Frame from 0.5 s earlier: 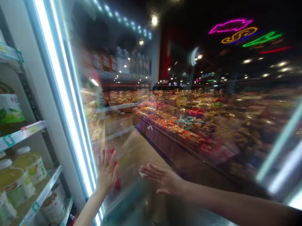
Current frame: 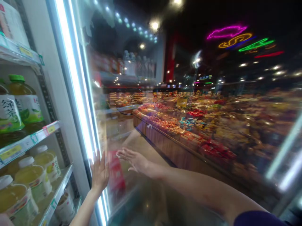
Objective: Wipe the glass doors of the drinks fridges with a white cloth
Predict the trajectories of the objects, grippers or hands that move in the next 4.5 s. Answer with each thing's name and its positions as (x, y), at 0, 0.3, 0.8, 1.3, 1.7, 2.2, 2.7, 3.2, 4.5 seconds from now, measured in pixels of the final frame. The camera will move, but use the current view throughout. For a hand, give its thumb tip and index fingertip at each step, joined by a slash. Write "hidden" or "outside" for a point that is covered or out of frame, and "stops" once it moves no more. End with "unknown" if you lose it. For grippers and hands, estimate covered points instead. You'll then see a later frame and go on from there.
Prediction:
white cloth: (119, 154) (111, 156) (217, 152) (238, 162) (239, 155) (171, 182) (163, 192) (141, 180) (208, 184)
glass fridge door: (177, 119) (179, 118) (173, 127) (177, 123) (173, 119) (169, 138) (169, 173) (160, 166) (173, 173)
left hand: (108, 161)/(105, 150) (103, 160)/(97, 149) (142, 156)/(143, 145) (165, 158)/(170, 147) (164, 177)/(168, 165) (150, 179)/(151, 170) (143, 187)/(146, 183) (130, 181)/(130, 174) (175, 197)/(180, 194)
right hand: (126, 163)/(116, 153) (115, 166)/(108, 158) (201, 154)/(221, 142) (221, 165)/(242, 152) (221, 162)/(239, 150) (178, 192)/(172, 178) (161, 202)/(154, 188) (144, 190)/(136, 175) (195, 191)/(204, 188)

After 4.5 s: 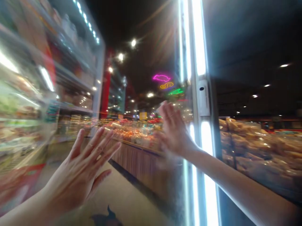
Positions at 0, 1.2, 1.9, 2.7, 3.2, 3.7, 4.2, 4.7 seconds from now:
white cloth: (163, 110) (80, 169) outside (138, 181) (191, 164) (179, 205) outside outside
glass fridge door: (109, 97) (92, 127) (80, 111) (107, 111) (128, 117) (124, 126) (116, 126) (108, 126)
left hand: (113, 172)/(121, 144) outside outside unknown
right hand: (151, 146)/(159, 118) outside/(53, 194) outside (133, 212)/(134, 171) (175, 194)/(192, 170) outside/(173, 223) outside outside

